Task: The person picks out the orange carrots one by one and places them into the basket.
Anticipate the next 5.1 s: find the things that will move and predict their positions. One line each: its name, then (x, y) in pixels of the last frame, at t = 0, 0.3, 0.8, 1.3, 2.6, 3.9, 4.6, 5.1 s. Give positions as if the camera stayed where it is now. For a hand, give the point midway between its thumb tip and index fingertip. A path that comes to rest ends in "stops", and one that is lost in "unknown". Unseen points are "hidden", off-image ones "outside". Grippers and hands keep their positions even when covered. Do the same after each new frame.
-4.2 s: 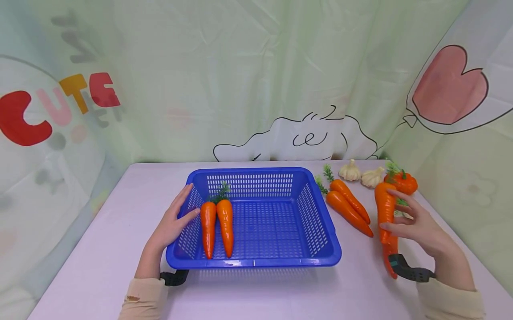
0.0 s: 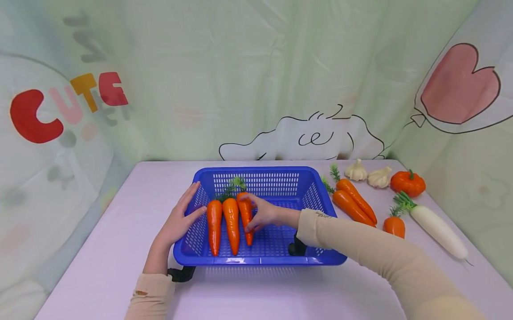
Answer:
right hand: (254, 215) (255, 217) (256, 205) (266, 190) (334, 177) (357, 190) (356, 202) (351, 207)

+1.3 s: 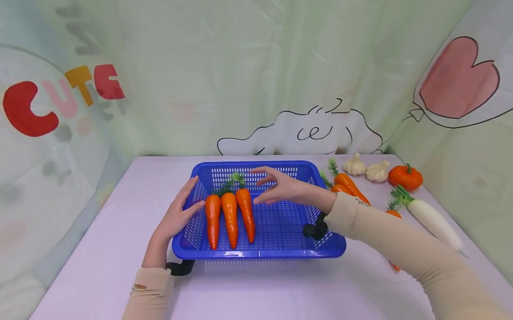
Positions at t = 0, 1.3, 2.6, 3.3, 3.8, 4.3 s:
orange carrot with green top: (341, 191) (341, 191) (341, 191) (341, 191) (349, 206) (348, 206)
right hand: (265, 185) (332, 172) (355, 184) (354, 196) (349, 201) (348, 202)

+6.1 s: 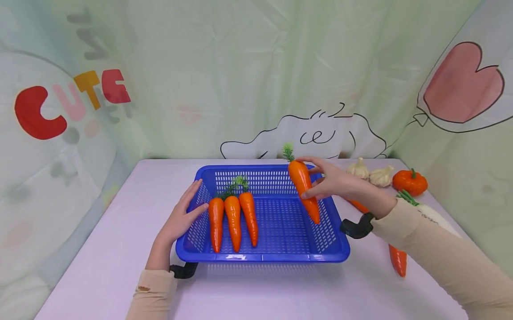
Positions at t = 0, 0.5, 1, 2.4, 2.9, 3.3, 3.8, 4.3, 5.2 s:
orange carrot with green top: (304, 189) (284, 189) (269, 199) (266, 208) (267, 212) (267, 214) (268, 215) (267, 217) (269, 222)
right hand: (311, 176) (292, 178) (276, 187) (274, 198) (274, 202) (275, 204) (275, 206) (274, 206) (279, 183)

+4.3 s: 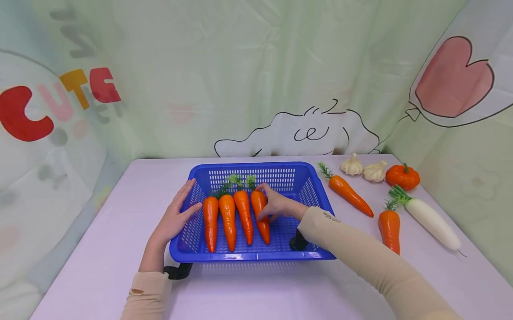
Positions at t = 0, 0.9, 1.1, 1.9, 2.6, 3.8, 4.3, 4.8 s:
right hand: (269, 204) (273, 181) (278, 178) (310, 165) (333, 163) (351, 177) (351, 182) (351, 188)

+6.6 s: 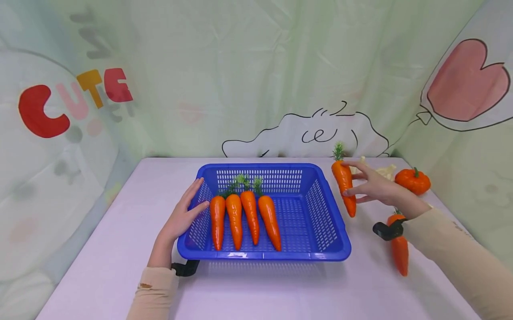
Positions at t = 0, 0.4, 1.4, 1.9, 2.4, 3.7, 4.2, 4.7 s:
orange carrot with green top: (345, 186) (336, 184) (297, 199) (285, 207) (282, 212) (283, 220) stops
right hand: (354, 176) (346, 174) (303, 190) (291, 200) (287, 205) (289, 208) (290, 194) (297, 181)

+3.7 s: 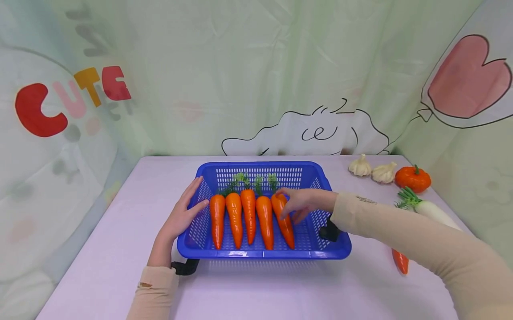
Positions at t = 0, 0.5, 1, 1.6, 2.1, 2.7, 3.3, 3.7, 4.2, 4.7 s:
thick orange carrot with green top: (401, 260) (401, 260) (401, 260) (401, 260) (401, 260) (401, 260) (401, 260) (401, 260) (401, 260) (399, 241)
right hand: (289, 206) (290, 192) (297, 179) (329, 174) (362, 179) (402, 190) (414, 204) (409, 211) (404, 222) (403, 228)

